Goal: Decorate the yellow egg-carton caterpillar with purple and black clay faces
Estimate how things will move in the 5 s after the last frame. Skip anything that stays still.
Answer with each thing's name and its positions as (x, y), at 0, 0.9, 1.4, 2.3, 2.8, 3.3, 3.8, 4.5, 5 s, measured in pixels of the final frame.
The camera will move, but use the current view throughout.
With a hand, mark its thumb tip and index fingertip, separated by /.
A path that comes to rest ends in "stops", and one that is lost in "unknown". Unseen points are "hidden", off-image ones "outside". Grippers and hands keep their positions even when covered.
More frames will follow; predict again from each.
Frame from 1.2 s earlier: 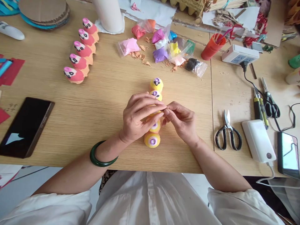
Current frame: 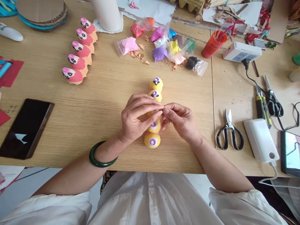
small black clay piece: hidden (173, 108) (162, 110) hidden hidden hidden hidden hidden hidden
left hand: (161, 110)/(164, 107) (155, 105)/(160, 104) (162, 112)/(168, 104) (159, 110)/(162, 109) (161, 113)/(167, 110) (162, 112)/(162, 111) (161, 118)/(166, 116) (160, 114)/(165, 108) (160, 112)/(162, 111)
right hand: (162, 109)/(162, 113) (173, 102)/(169, 102) (163, 108)/(164, 113) (161, 109)/(162, 116) (163, 110)/(160, 115) (163, 106)/(163, 116) (163, 114)/(160, 119) (159, 110)/(160, 116) (159, 110)/(160, 116)

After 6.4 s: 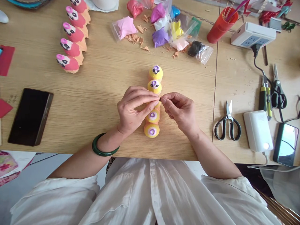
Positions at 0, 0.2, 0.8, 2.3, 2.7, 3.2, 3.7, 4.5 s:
small black clay piece: (160, 99) (160, 99) (160, 99) (160, 99) (159, 99) (159, 99) (159, 94) (155, 92)
left hand: (158, 100)/(160, 100) (158, 100)/(160, 99) (157, 99)/(160, 99) (156, 99)/(160, 99) (157, 97)/(158, 98) (157, 97)/(159, 99) (151, 90)/(155, 87) (153, 92)/(154, 93)
right hand: (160, 96)/(162, 103) (159, 96)/(162, 103) (161, 96)/(163, 103) (160, 98)/(161, 103) (160, 99)/(158, 102) (158, 99)/(158, 104) (157, 92)/(160, 98) (159, 95)/(155, 97)

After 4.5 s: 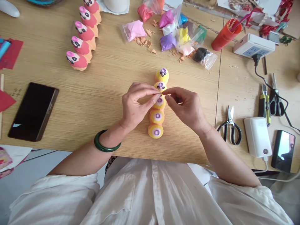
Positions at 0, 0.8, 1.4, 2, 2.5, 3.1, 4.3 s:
right hand: (165, 97)/(161, 98) (161, 94)/(162, 97) (161, 96)/(160, 96) (160, 91)/(161, 97) (159, 92)/(161, 97) (161, 91)/(163, 97) (166, 95)/(163, 94)

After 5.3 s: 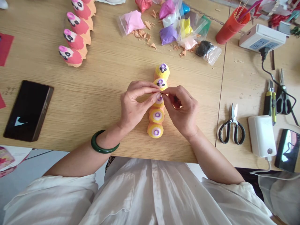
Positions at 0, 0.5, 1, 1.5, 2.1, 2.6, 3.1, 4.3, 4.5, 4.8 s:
left hand: (162, 93)/(162, 92) (162, 92)/(161, 93) (163, 93)/(163, 94) (159, 90)/(163, 90) (163, 93)/(161, 93) (163, 94)/(163, 93) (162, 94)/(163, 88) (163, 95)/(164, 95) (160, 92)/(163, 91) (158, 88)/(164, 90)

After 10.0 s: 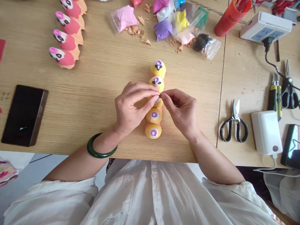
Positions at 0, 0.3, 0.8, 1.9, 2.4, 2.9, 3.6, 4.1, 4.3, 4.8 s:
small black clay piece: (160, 94) (160, 94) (159, 94) (158, 91) (156, 86) stops
left hand: (157, 95)/(162, 95) (157, 96)/(163, 95) (157, 93)/(159, 96) (153, 86)/(155, 88) (152, 84)/(155, 77) (155, 83)/(153, 83) (155, 88)/(159, 76) (157, 87)/(158, 78) (158, 87)/(158, 78) (160, 86)/(156, 74)
right hand: (157, 90)/(159, 100) (156, 91)/(158, 100) (156, 90)/(159, 101) (158, 91)/(159, 96) (158, 87)/(158, 89) (152, 87)/(157, 90) (151, 87)/(157, 89) (153, 86)/(159, 89) stops

